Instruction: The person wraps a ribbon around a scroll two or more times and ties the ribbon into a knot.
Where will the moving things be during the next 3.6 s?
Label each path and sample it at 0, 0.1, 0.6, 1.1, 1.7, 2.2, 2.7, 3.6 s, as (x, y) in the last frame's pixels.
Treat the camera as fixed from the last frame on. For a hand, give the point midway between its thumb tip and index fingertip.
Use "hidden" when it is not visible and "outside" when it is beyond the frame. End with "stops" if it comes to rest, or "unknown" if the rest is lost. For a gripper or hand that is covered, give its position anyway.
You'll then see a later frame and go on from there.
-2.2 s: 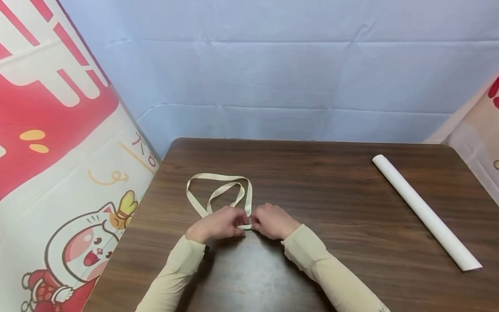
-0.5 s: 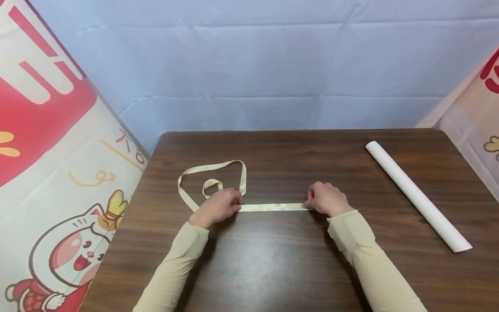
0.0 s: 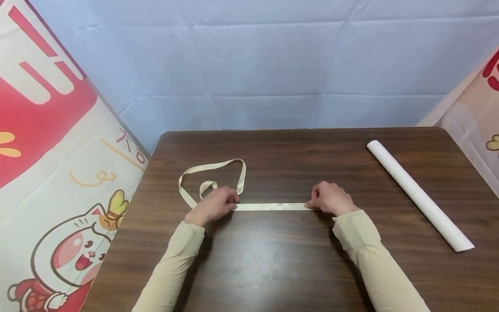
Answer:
cream satin ribbon: (242, 206) (241, 207) (239, 204) (241, 204) (247, 199) (251, 197) (253, 197) (260, 193)
left hand: (243, 204) (242, 204) (234, 202) (229, 200) (217, 196) (207, 191) (202, 195) (201, 190)
right hand: (316, 204) (317, 205) (328, 207) (346, 207) (365, 207) (373, 206) (384, 205) (396, 202)

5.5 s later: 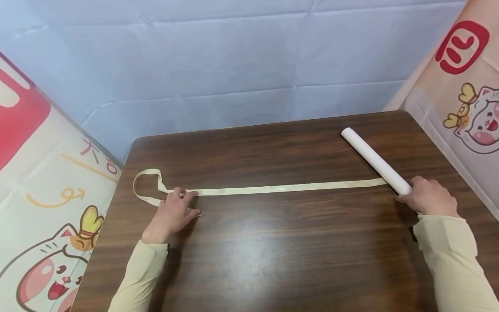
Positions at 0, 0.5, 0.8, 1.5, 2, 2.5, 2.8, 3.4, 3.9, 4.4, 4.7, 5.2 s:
cream satin ribbon: (253, 190) (251, 190) (252, 190) (252, 192) (252, 193) (252, 193) (252, 193) (248, 194) (243, 194) stops
white rolled scroll: (389, 173) (390, 173) (392, 173) (364, 156) (313, 171) (278, 184) (267, 193) (258, 196) (253, 198) stops
left hand: (204, 201) (209, 201) (212, 201) (215, 204) (219, 206) (220, 208) (221, 207) (221, 207) (221, 207) (221, 207) (221, 208) (203, 201)
right hand: (411, 191) (414, 194) (416, 195) (377, 183) (321, 197) (286, 208) (276, 216) (264, 220) (257, 222) (255, 221) (272, 209) (341, 182)

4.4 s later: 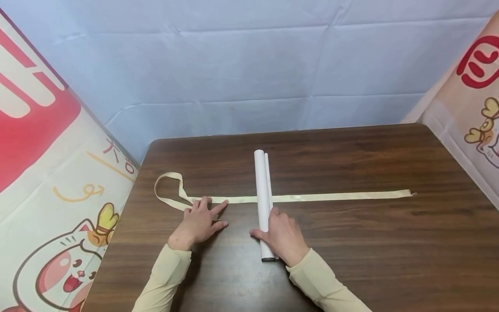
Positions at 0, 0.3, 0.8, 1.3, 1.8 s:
left hand: (233, 211) (233, 212) (216, 204) (196, 200) (180, 197)
right hand: (267, 227) (285, 216) (357, 192) (369, 199) (370, 198)

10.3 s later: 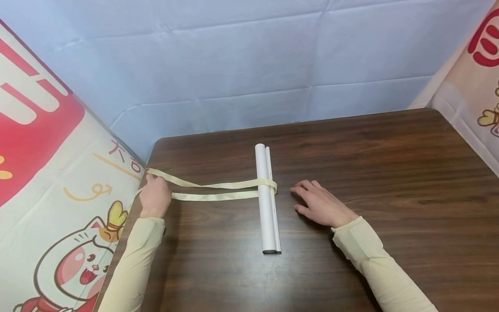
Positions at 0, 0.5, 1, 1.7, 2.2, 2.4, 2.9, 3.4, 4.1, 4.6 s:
left hand: (168, 188) (194, 168) (234, 169) (267, 181) (255, 179) (243, 177) (235, 192) (231, 195) (228, 196) (219, 196)

